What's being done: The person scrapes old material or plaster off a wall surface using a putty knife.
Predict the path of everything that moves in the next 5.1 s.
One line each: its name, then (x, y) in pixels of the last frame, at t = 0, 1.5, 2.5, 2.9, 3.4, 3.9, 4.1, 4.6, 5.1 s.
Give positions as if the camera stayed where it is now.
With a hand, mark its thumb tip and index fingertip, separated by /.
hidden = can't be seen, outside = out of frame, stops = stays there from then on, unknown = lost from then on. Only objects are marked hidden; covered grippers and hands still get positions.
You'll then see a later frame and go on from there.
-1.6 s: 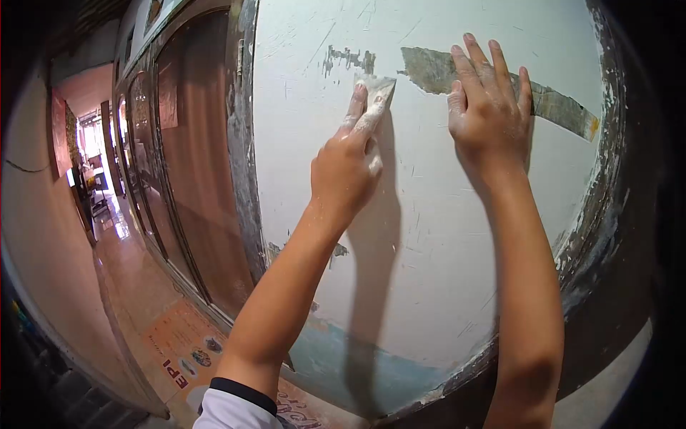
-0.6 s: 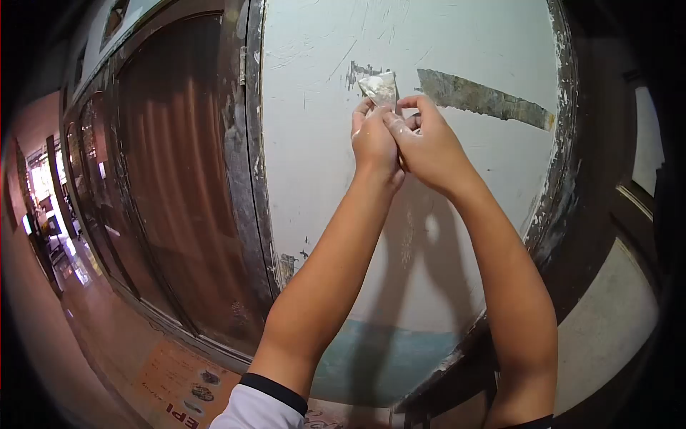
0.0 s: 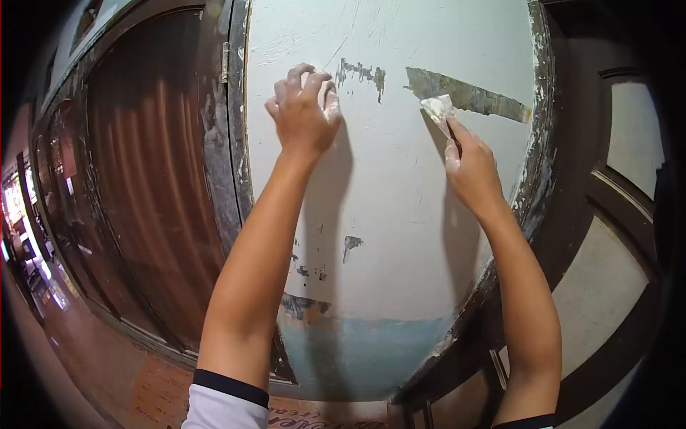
plaster-covered putty knife: (450, 128) (452, 125) (443, 125) (436, 121) (433, 115) (427, 110) (427, 110) (433, 119) (431, 123)
left hand: (332, 98)/(325, 88) (339, 127)/(339, 93) stops
right hand: (452, 142)/(451, 117) (449, 136)/(442, 112) (435, 128)/(434, 106) (429, 124)/(429, 102) (425, 112)/(428, 93) (418, 104)/(419, 86) (415, 106)/(421, 90) (424, 115)/(424, 97) (420, 121)/(424, 102)

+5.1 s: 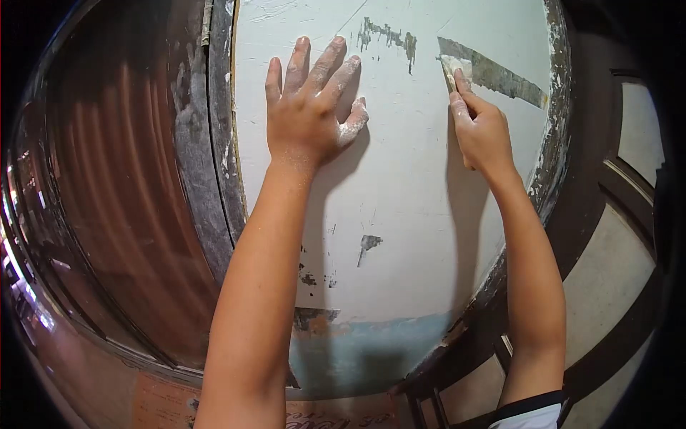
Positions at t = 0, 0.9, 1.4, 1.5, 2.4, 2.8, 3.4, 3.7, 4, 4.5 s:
plaster-covered putty knife: (463, 102) (463, 102) (464, 102) (462, 100) (459, 94) (456, 86) (460, 101) (457, 98) (458, 90) (455, 85)
right hand: (453, 98)/(453, 78) (456, 97)/(454, 77) (455, 98)/(455, 81) (454, 97)/(455, 80) (448, 87)/(449, 69) (449, 79)/(446, 62) (453, 98)/(449, 80) (450, 96)/(448, 82) (449, 86)/(447, 74) (450, 80)/(445, 65)

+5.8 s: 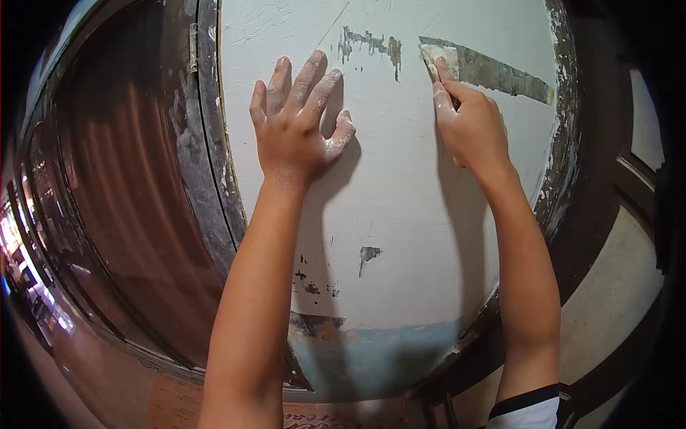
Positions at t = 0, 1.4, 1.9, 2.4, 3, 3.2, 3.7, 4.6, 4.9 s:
plaster-covered putty knife: (448, 93) (450, 104) (446, 95) (440, 87) (451, 102) (453, 107) (448, 105) (437, 87) (451, 111)
right hand: (440, 92)/(435, 74) (443, 104)/(437, 85) (437, 92)/(433, 76) (433, 84)/(429, 75) (445, 103)/(438, 91) (446, 104)/(440, 87) (441, 101)/(437, 81) (431, 86)/(423, 86) (443, 110)/(438, 96)

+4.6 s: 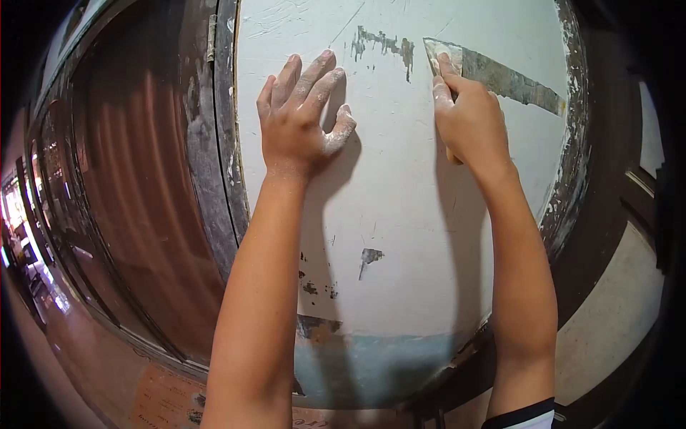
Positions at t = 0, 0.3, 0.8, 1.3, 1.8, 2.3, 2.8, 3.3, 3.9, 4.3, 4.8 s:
plaster-covered putty knife: (448, 90) (462, 115) (457, 108) (453, 102) (445, 91) (452, 106) (458, 112) (455, 106) (450, 100) (443, 89) (456, 103)
right hand: (442, 88)/(435, 90) (453, 113)/(449, 100) (450, 107)/(446, 87) (448, 98)/(442, 95) (438, 86)/(431, 95) (446, 100)/(440, 102) (451, 111)/(444, 101) (447, 105)/(443, 93) (443, 94)/(436, 105) (433, 87)/(431, 81) (446, 94)/(443, 77)

